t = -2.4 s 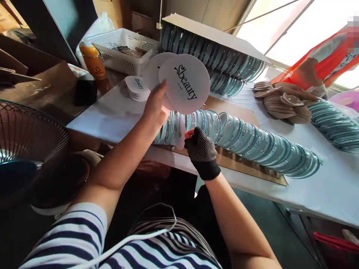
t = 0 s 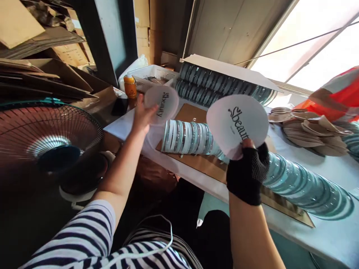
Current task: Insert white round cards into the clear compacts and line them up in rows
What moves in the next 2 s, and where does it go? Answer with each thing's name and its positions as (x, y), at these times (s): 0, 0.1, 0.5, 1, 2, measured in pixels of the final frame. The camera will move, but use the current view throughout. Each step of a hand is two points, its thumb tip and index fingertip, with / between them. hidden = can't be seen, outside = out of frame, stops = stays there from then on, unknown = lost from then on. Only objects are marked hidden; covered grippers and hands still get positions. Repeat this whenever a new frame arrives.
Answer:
white round beauty card: (224, 137) (227, 140) (185, 146) (171, 140) hidden
bunch of white round beauty cards: (161, 105) (155, 110) (137, 126) stops
row of clear compacts: (252, 163) (252, 163) (252, 163) (252, 163) (233, 150)

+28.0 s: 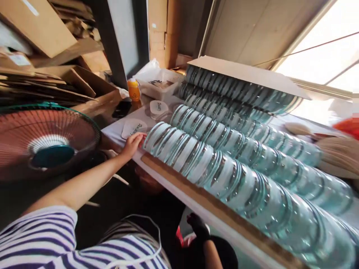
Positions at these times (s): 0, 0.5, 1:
row of clear compacts: (236, 183) (217, 177) (196, 158)
left hand: (142, 135)/(146, 137) (156, 133)/(164, 128) (157, 132)/(164, 129)

